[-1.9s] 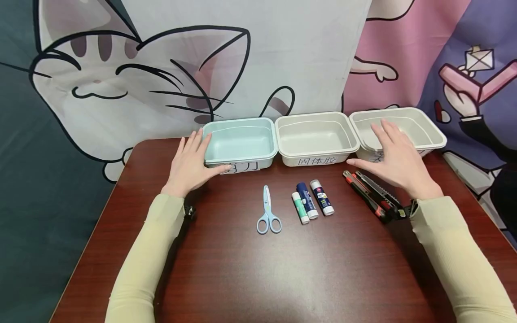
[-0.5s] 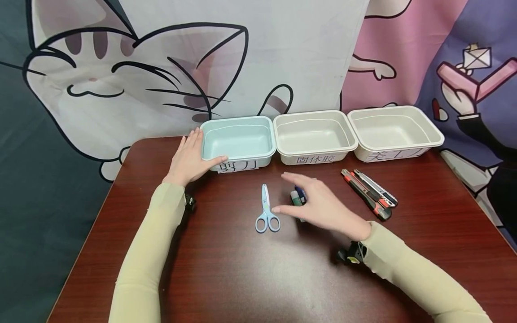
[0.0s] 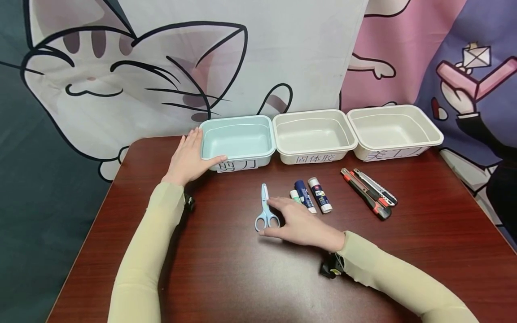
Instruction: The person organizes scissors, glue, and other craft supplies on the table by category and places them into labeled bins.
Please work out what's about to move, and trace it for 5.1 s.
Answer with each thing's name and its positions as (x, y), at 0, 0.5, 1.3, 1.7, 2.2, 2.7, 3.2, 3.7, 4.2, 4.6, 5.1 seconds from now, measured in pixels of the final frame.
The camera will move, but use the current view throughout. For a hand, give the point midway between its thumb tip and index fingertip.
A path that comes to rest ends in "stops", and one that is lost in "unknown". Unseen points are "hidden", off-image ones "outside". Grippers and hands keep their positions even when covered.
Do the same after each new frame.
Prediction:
light blue scissors: (266, 210) (260, 217) (260, 218) (262, 208) (265, 177) (256, 147) (246, 127) (239, 132) (239, 146) stops
right hand: (262, 217) (261, 224) (269, 227) (270, 216) (275, 184) (266, 155) (255, 133) (246, 136) (244, 136) (241, 127) (249, 116)

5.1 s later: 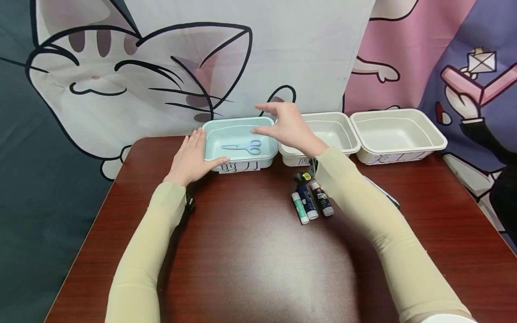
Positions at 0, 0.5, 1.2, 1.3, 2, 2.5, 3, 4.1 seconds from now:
right hand: (253, 118) (271, 114) (301, 128) (304, 131) (318, 162) (321, 180) (318, 189) (319, 190)

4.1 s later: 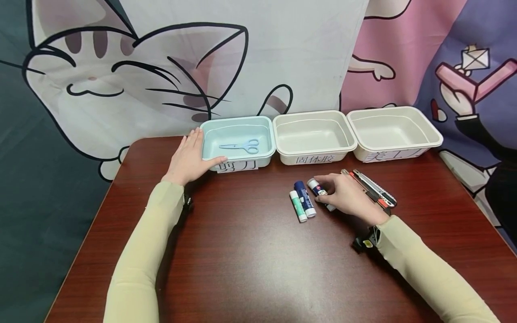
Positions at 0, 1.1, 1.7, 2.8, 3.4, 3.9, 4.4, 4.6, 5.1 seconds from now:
navy glue stick with white cap: (322, 195) (328, 178) (335, 166) (340, 113) (337, 117) (334, 124) (320, 140) stops
right hand: (317, 189) (324, 171) (330, 156) (336, 105) (334, 110) (333, 115) (332, 108) (331, 104) (326, 104)

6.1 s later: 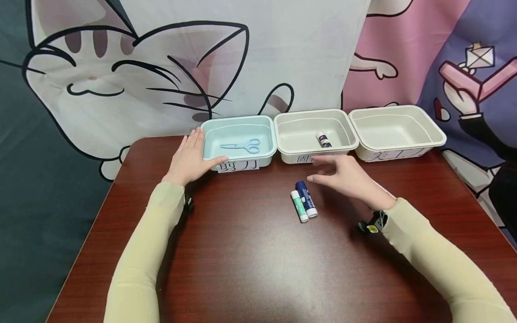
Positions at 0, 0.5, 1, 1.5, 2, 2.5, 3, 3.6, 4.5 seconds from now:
large glue stick with blue cap: (306, 198) (307, 198) (307, 198) (308, 198) (312, 192) (316, 181) (324, 163) (329, 137) (329, 115)
right hand: (310, 169) (302, 190) (301, 190) (302, 189) (306, 182) (312, 171) (321, 153) (327, 127) (326, 102)

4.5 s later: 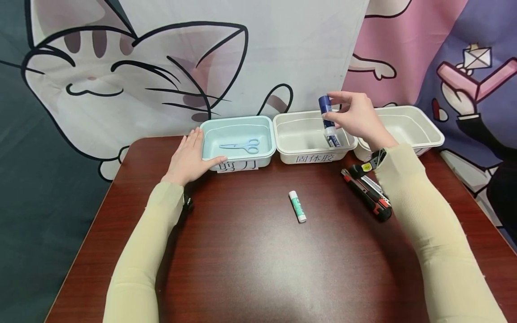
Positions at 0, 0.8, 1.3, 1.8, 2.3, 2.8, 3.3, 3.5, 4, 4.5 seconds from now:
large glue stick with blue cap: (327, 115) (323, 125) (312, 139) stops
right hand: (324, 103) (321, 114) (322, 122) (320, 116) (316, 111) (315, 113) (314, 121) (312, 128) (306, 149) (302, 170)

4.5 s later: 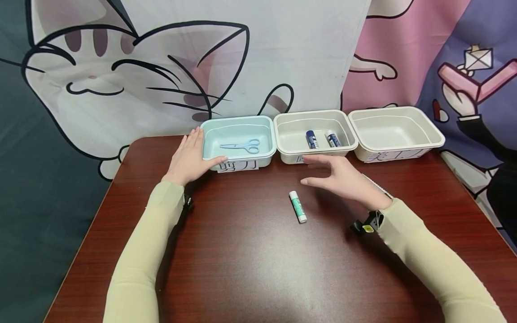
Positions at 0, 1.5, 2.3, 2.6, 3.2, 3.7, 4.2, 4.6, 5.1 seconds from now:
green and white glue stick: (298, 206) (298, 207) (298, 206) (300, 203) (302, 197) (305, 188) (306, 178) (308, 166) (310, 145)
right hand: (303, 170) (296, 208) (297, 206) (297, 203) (299, 196) (302, 187) (303, 179) (305, 167) (307, 144)

